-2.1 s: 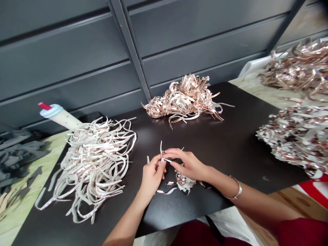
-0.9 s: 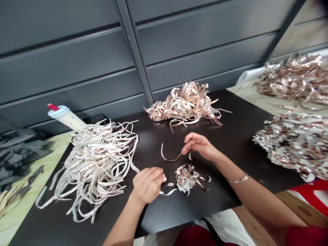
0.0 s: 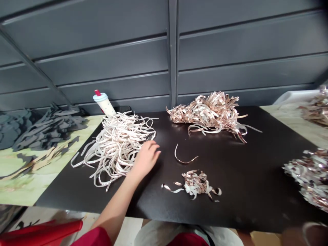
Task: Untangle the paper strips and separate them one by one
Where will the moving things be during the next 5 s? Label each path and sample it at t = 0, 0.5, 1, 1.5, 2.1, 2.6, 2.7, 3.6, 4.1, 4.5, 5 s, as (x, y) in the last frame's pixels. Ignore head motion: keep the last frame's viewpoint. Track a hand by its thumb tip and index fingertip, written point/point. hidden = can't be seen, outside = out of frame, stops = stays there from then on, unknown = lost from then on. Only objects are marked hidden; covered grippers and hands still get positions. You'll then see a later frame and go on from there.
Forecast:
curved white and rose-gold paper strip: (181, 162) (180, 161) (181, 157) (175, 144) (163, 170) (175, 188) (176, 193) (174, 190) (178, 193) (173, 191) (171, 190)
left hand: (159, 152)/(160, 147) (181, 161)/(182, 162) (179, 157)/(182, 159) (179, 157)/(175, 162) (182, 158)/(179, 172) (183, 166)/(184, 173) (184, 167)/(185, 175) (184, 167)/(186, 175) (183, 168)/(183, 177) (185, 166)/(184, 177) (187, 167)/(187, 175)

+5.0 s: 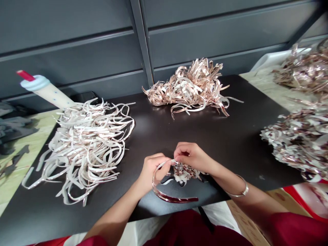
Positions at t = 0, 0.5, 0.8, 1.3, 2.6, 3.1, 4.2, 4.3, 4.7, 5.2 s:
curved white and rose-gold paper strip: (158, 193) (166, 144) (165, 151) (174, 143) (165, 147) (155, 146) (161, 148) (158, 147) (165, 146) (163, 148)
left hand: (173, 161)/(175, 169) (173, 158)/(170, 169) (178, 167)/(168, 173) (169, 162)/(168, 169) (176, 168)/(172, 154) (168, 160)/(162, 150) (172, 163)/(166, 151) (169, 160)/(164, 148) (170, 165)/(170, 148) (175, 168)/(170, 154)
right hand: (174, 158)/(177, 163) (173, 164)/(175, 165) (174, 168)/(175, 167) (180, 154)/(176, 160) (172, 164)/(173, 168) (183, 148)/(174, 148) (178, 153)/(169, 154) (180, 151)/(171, 151) (166, 163)/(166, 161) (171, 162)/(173, 164)

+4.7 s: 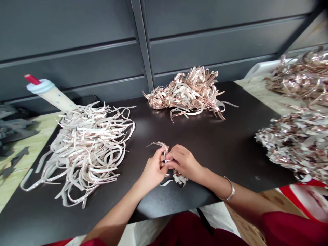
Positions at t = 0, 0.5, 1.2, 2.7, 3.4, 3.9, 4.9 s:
curved white and rose-gold paper strip: (165, 147) (163, 149) (163, 150) (167, 152) (171, 153) (168, 153) (156, 155)
left hand: (170, 166)/(169, 149) (175, 168)/(170, 155) (173, 165)/(168, 152) (168, 161)/(164, 169) (170, 161)/(169, 168) (167, 159)/(171, 154) (159, 157)/(168, 152)
right hand: (166, 163)/(166, 162) (170, 163)/(173, 164) (173, 157)/(172, 154) (179, 157)/(177, 149) (171, 156)/(174, 155) (174, 151)/(174, 147) (184, 177)/(177, 164)

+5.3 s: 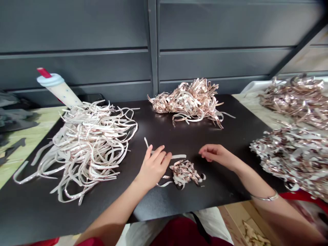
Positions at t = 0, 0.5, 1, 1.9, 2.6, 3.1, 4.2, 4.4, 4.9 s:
curved white and rose-gold paper strip: (163, 156) (162, 147) (150, 179) (162, 185) (163, 186) (165, 187) (164, 184) (165, 184) (167, 186)
left hand: (164, 159)/(170, 155) (174, 168)/(175, 167) (171, 157)/(173, 167) (171, 160)/(172, 170) (173, 161)/(170, 173) (173, 162)/(170, 174) (170, 160)/(169, 173) (170, 160)/(169, 173) (171, 162)/(172, 172)
right hand: (200, 155)/(200, 156) (179, 151)/(181, 158) (176, 154)/(174, 159) (175, 157)/(171, 161) (176, 158)/(174, 163) stops

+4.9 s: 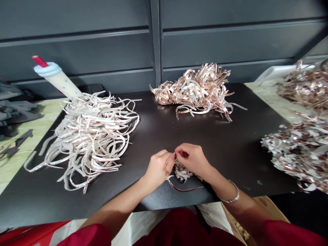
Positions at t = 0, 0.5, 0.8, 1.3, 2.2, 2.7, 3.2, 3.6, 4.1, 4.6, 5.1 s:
curved white and rose-gold paper strip: (168, 180) (169, 183) (170, 184) (168, 184) (170, 182) (170, 185) (162, 187) (152, 183) (169, 145) (170, 150) (172, 143)
right hand: (179, 154)/(176, 157) (179, 157)/(176, 159) (178, 157)/(176, 159) (175, 155)/(175, 157) (177, 152)/(175, 155) (180, 157)/(178, 158) (176, 154)/(177, 153) (178, 155)/(178, 159) (176, 158)/(178, 162) (173, 161)/(174, 164) (177, 160)/(178, 163)

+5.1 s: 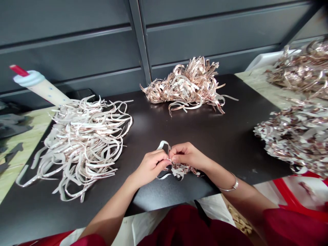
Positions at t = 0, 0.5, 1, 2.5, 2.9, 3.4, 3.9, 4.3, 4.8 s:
curved white and rose-gold paper strip: (165, 143) (168, 140) (162, 140) (90, 131) hidden hidden hidden hidden hidden
pair of rose-gold paper strips: (175, 104) (175, 104) (175, 104) (175, 104) (170, 107) (162, 115) (159, 139) (158, 138) (142, 137)
left hand: (170, 160)/(166, 169) (168, 155)/(170, 158) (167, 158)/(171, 159) (99, 134)/(102, 135) (65, 127)/(57, 124) (134, 142)/(137, 140) (163, 146)/(165, 144) (157, 143)/(160, 142) (139, 137)/(142, 134)
right hand: (169, 160)/(171, 162) (170, 156)/(168, 154) (175, 151)/(171, 156) (191, 166)/(188, 171) (175, 122)/(173, 120) (167, 122)/(171, 126) (170, 147)/(174, 150) (173, 144)/(176, 146) (175, 132)/(175, 131)

